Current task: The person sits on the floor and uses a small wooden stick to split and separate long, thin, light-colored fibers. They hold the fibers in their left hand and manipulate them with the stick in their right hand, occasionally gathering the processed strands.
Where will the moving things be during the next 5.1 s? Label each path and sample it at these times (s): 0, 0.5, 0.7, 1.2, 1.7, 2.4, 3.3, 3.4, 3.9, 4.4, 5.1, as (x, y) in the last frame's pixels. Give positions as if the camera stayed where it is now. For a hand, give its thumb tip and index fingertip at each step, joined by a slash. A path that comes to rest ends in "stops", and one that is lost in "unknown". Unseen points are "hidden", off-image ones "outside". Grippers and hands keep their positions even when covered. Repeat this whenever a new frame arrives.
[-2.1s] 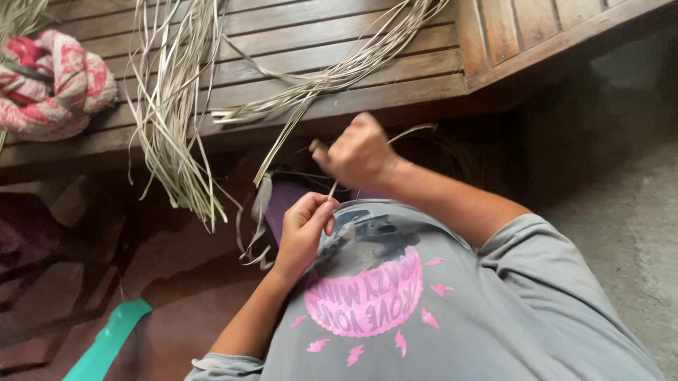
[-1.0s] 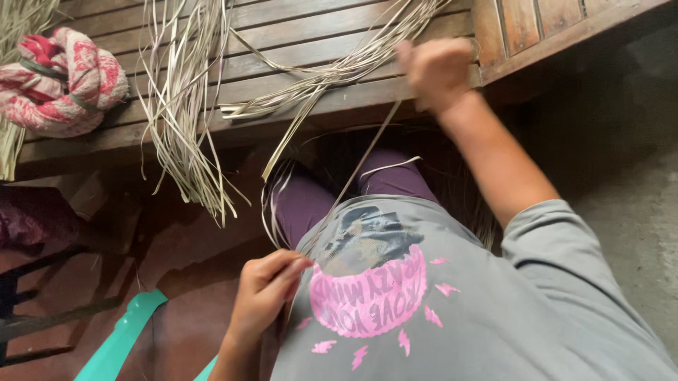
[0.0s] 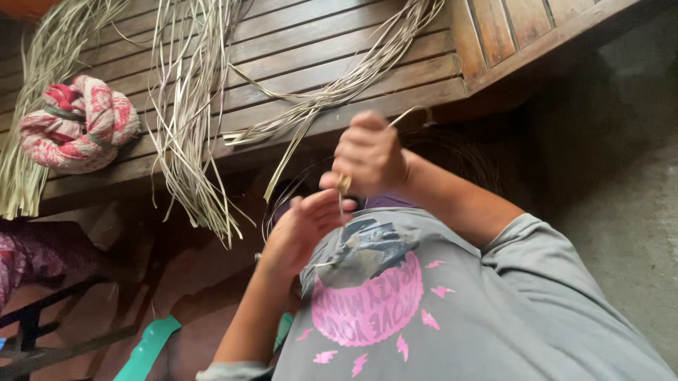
short wooden stick: (343, 183) (430, 48) (361, 141) (363, 127) (352, 154) (340, 186) (336, 252) (337, 255) (341, 267) (344, 198) (326, 204)
long pale fiber strip: (341, 206) (361, 172) (340, 188) (337, 204) (349, 199) (319, 188) (318, 199) (317, 197) (304, 186) (335, 179) (318, 213)
left hand: (298, 203)/(335, 198) (335, 230)/(333, 234) (326, 207)/(327, 210) (304, 258)/(305, 256) (328, 219)/(335, 224) (322, 194)/(323, 189) (318, 171)/(315, 165) (317, 165)/(315, 160) (292, 133)/(289, 132) (333, 186)/(336, 182) (320, 219)/(319, 225)
right hand: (328, 173)/(350, 167) (416, 30)/(418, 47) (351, 110)/(355, 122) (342, 120)/(367, 139) (382, 128)/(390, 134) (321, 202)/(327, 204) (331, 263)/(334, 260) (333, 267)/(333, 263) (335, 277)/(350, 263) (329, 214)/(334, 217) (303, 193)/(329, 199)

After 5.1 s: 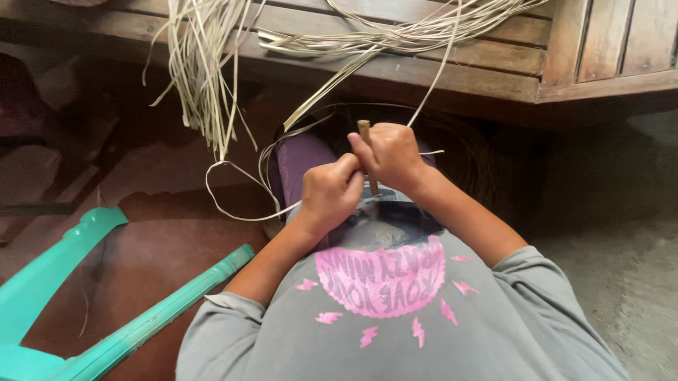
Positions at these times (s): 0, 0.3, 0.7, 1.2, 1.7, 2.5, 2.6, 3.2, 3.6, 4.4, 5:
short wooden stick: (369, 157) (458, 89) (356, 169) (505, 38) (372, 108) (427, 110) (453, 100) (425, 140) (427, 136) (425, 146) (425, 147)
long pale fiber strip: (358, 164) (355, 159) (347, 166) (377, 160) (352, 165) (362, 148) (365, 147) (368, 154) (378, 160) (392, 148) (395, 151)
left hand: (360, 171)/(356, 177) (315, 190)/(316, 197) (350, 172)/(346, 178) (340, 193)/(336, 197) (335, 190)/(338, 189) (339, 167)/(345, 177) (333, 168)/(341, 175) (350, 172)/(359, 169) (359, 178)/(368, 174) (398, 158)/(389, 146) (396, 154)/(387, 153)
right hand: (351, 136)/(372, 153) (445, 56)/(459, 81) (355, 159)/(349, 160) (506, 16)/(498, 38) (357, 113)/(383, 125) (415, 89)/(429, 97) (442, 63)/(463, 86) (402, 139)/(394, 129) (411, 122)/(403, 120) (399, 138)/(396, 139) (401, 141)/(397, 145)

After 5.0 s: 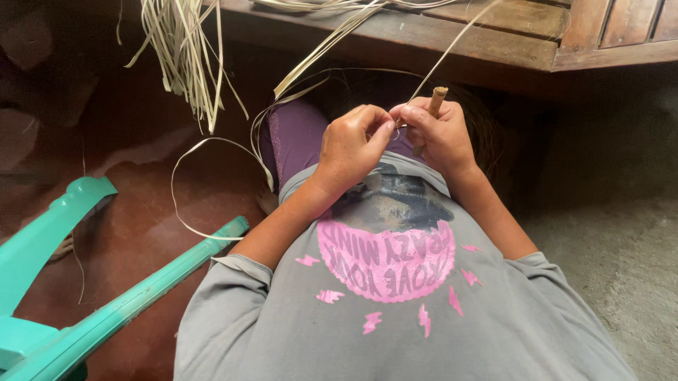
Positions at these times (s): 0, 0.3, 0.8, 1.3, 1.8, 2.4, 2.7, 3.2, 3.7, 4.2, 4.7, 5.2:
short wooden stick: (430, 119) (433, 119) (431, 121) (427, 124) (437, 144) (441, 117) (472, 113) (456, 121) (483, 108) (450, 117) stops
long pale fiber strip: (396, 123) (397, 122) (394, 123) (394, 125) (421, 135) (396, 125) (370, 113) (410, 109) (408, 108) (407, 110) (404, 127) (405, 121)
left hand: (398, 126)/(387, 125) (396, 127)/(388, 127) (391, 125)/(386, 128) (390, 127)/(390, 128) (319, 85)/(332, 77) (383, 132)/(390, 131) (316, 128)/(318, 121) (387, 114)/(391, 111) (387, 120)/(399, 105) (403, 114)/(406, 115) (399, 139)/(402, 133) (401, 127)/(404, 125)
right hand: (403, 111)/(399, 115) (404, 109)/(398, 114) (396, 123)/(396, 120) (393, 126)/(395, 122) (402, 143)/(405, 149) (408, 116)/(407, 118) (442, 99)/(442, 104) (430, 103)/(432, 114) (460, 82)/(463, 92) (422, 102)/(424, 104) stops

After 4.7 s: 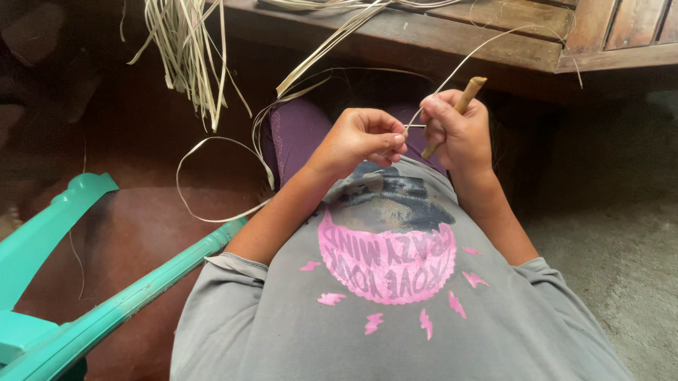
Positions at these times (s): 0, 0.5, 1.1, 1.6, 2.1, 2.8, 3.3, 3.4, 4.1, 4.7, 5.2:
short wooden stick: (453, 116) (454, 118) (445, 123) (444, 126) (443, 124) (486, 103) (418, 117) (411, 122) (403, 122) (406, 119) (398, 124)
long pale fiber strip: (408, 126) (409, 120) (406, 113) (407, 114) (410, 118) (411, 114) (407, 125) (399, 127) (389, 127) (393, 124) (385, 130)
left hand: (402, 138)/(405, 133) (405, 127)/(407, 124) (403, 122)/(405, 121) (404, 122)/(406, 123) (408, 125)/(409, 124) (403, 126)/(407, 127) (403, 131)/(402, 132) (399, 133)/(394, 141) (390, 132)/(388, 139) (389, 129)/(391, 126) (391, 135)/(390, 137)
right hand: (426, 100)/(428, 105) (422, 103)/(424, 105) (412, 114)/(415, 117) (412, 113)/(415, 117) (408, 117)/(411, 112) (489, 82)/(465, 97) (404, 107)/(417, 115) (395, 110)/(412, 120) (385, 104)/(405, 117) (392, 97)/(407, 125) (382, 103)/(402, 129)

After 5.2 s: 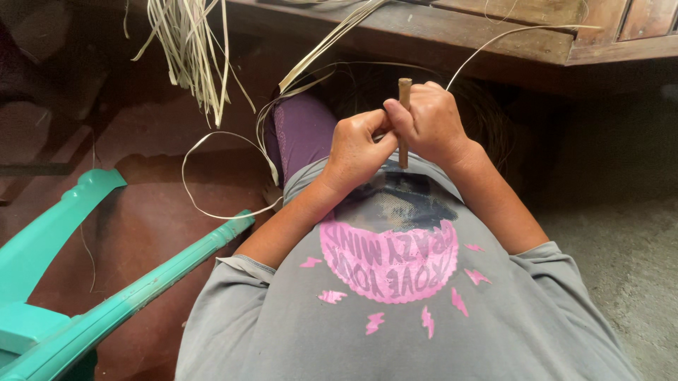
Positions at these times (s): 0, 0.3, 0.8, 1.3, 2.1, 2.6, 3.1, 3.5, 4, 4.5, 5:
short wooden stick: (404, 122) (425, 94) (405, 115) (450, 66) (403, 113) (404, 113) (457, 64) (403, 104) (397, 124) (402, 116) (400, 103)
long pale fiber strip: (390, 127) (399, 124) (390, 120) (401, 115) (394, 123) (390, 127) (402, 119) (391, 125) (383, 132) (386, 130) (383, 126)
left hand: (396, 133)/(395, 134) (385, 133)/(387, 139) (388, 128)/(389, 134) (382, 127)/(381, 137) (393, 130)/(385, 122) (377, 134)/(378, 140) (382, 137)/(380, 142) (379, 137)/(377, 144) (385, 133)/(375, 144) (369, 136)/(375, 131) (372, 130)/(362, 106)
right hand: (387, 100)/(407, 126) (412, 70)/(436, 94) (387, 97)/(407, 117) (435, 41)/(451, 68) (392, 88)/(416, 116) (387, 97)/(412, 120) (444, 43)/(448, 70) (390, 88)/(413, 111) (385, 97)/(404, 117) (387, 91)/(396, 118) (381, 84)/(406, 110)

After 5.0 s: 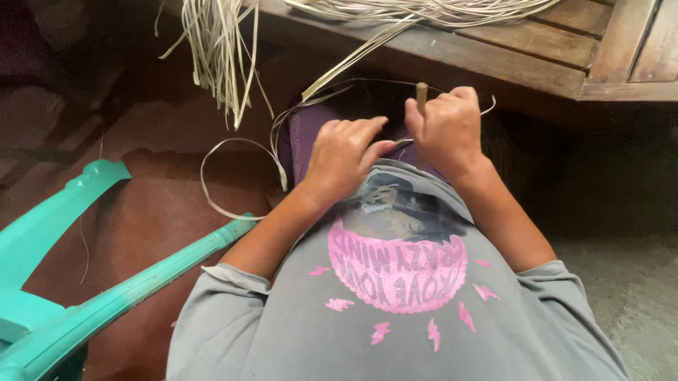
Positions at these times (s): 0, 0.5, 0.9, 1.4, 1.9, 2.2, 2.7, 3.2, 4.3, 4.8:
short wooden stick: (421, 122) (439, 110) (436, 166) (444, 115) (451, 98) (424, 110) (417, 103) (414, 157) (391, 145) (396, 119)
long pale fiber strip: (403, 142) (399, 130) (399, 158) (400, 138) (404, 133) (384, 149) (389, 150) (390, 161) (379, 154) (391, 154)
left hand: (393, 145)/(385, 121) (383, 147)/(382, 157) (397, 156)/(396, 164) (383, 148)/(377, 156) (380, 158)/(377, 163) (372, 159)/(366, 161) (375, 164)/(373, 169) (384, 162)/(383, 170) (376, 160)/(371, 168) (384, 159)/(381, 169)
right hand: (404, 103)/(424, 129) (433, 85)/(426, 97) (416, 150)/(408, 147) (441, 87)/(418, 110) (433, 78)/(439, 95) (406, 111)/(429, 129) (407, 100)/(430, 120) (402, 139)/(412, 150) (378, 124)/(395, 138) (394, 104)/(413, 130)

